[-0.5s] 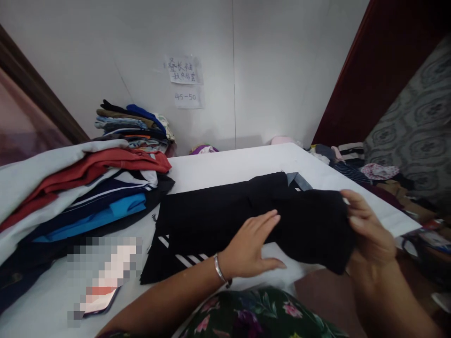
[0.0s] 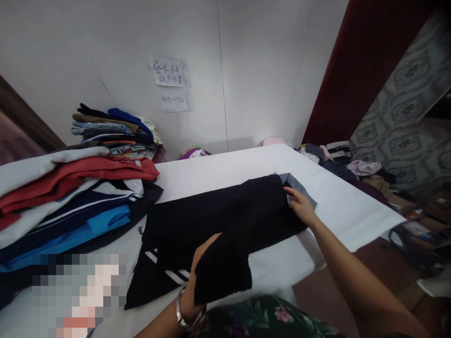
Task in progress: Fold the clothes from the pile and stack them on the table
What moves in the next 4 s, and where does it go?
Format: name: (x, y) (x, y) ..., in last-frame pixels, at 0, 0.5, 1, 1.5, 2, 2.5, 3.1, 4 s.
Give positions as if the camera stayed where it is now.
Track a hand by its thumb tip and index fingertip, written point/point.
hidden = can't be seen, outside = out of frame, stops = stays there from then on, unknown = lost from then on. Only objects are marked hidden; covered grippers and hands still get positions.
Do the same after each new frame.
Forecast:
black jacket with white stripes: (222, 225) (225, 223) (230, 218) (235, 217) (233, 218) (230, 218) (230, 218) (229, 226)
right hand: (290, 202)/(284, 189) (279, 191)/(274, 188) (276, 182)/(275, 183) (273, 180)/(272, 181) (272, 180)/(270, 181) (279, 178)/(273, 174) (274, 175)/(276, 177) (262, 187)/(261, 181)

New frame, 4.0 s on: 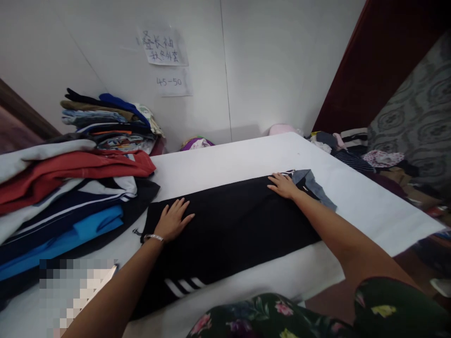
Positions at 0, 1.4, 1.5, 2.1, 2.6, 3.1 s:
black jacket with white stripes: (229, 235) (229, 235) (229, 235) (229, 235) (245, 245) (251, 241)
left hand: (191, 215)/(189, 203) (188, 208)/(187, 200) (179, 207)/(178, 199) (157, 257)/(157, 261) (162, 259)/(163, 243) (155, 260)/(156, 246)

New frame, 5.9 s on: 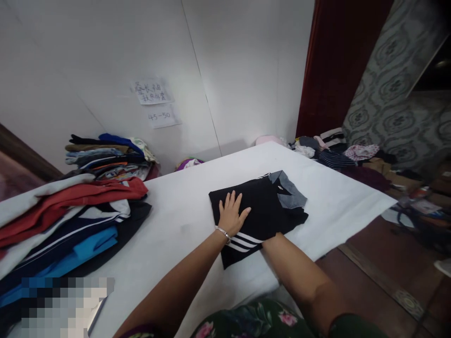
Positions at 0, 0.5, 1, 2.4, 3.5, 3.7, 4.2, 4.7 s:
black jacket with white stripes: (257, 214) (265, 209) (268, 211) (264, 210) (254, 221) (252, 220) (269, 192) (309, 197)
left hand: (249, 207)/(242, 193) (269, 204)/(261, 195) (271, 208)/(263, 198) (238, 210)/(234, 212) (224, 221)/(224, 224) (214, 210)/(218, 212) (241, 178)/(242, 174) (278, 183)/(277, 182)

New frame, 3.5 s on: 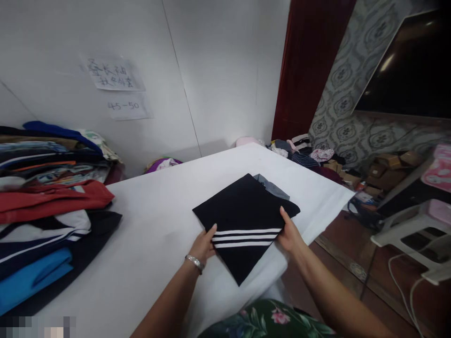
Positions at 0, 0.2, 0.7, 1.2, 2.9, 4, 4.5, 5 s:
black jacket with white stripes: (245, 222) (245, 219) (275, 185) (304, 186) (297, 187) (296, 187) (296, 188) (291, 188)
left hand: (218, 224)/(217, 228) (206, 213)/(210, 215) (235, 178)/(236, 174) (267, 182)/(266, 181) unknown
right hand: (278, 209)/(271, 209) (273, 210)/(271, 208) (299, 178)/(299, 174) (326, 186)/(325, 185) (332, 185)/(340, 176) (309, 174)/(311, 170) (305, 178)/(307, 174) (302, 177)/(303, 172)

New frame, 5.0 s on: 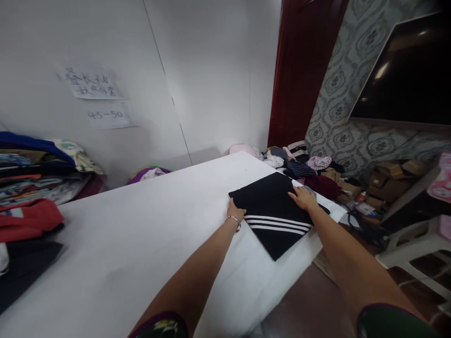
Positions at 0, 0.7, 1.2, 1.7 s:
right hand: (289, 193)/(291, 188) (337, 209)/(345, 212) (345, 211)/(347, 212) (303, 194)/(313, 186)

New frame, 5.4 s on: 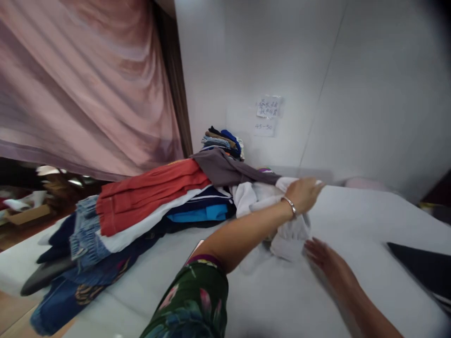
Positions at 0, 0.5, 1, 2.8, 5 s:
light grey hoodie with dark sleeves: (268, 202) (297, 243) (310, 259) (323, 264) (328, 282)
left hand: (325, 184)/(317, 191) outside (310, 246)/(305, 242) (298, 254)/(296, 258) (291, 233)/(285, 227)
right hand: (323, 244)/(311, 240) (341, 253)/(337, 233) (358, 249)/(354, 235) outside (409, 293)/(408, 289)

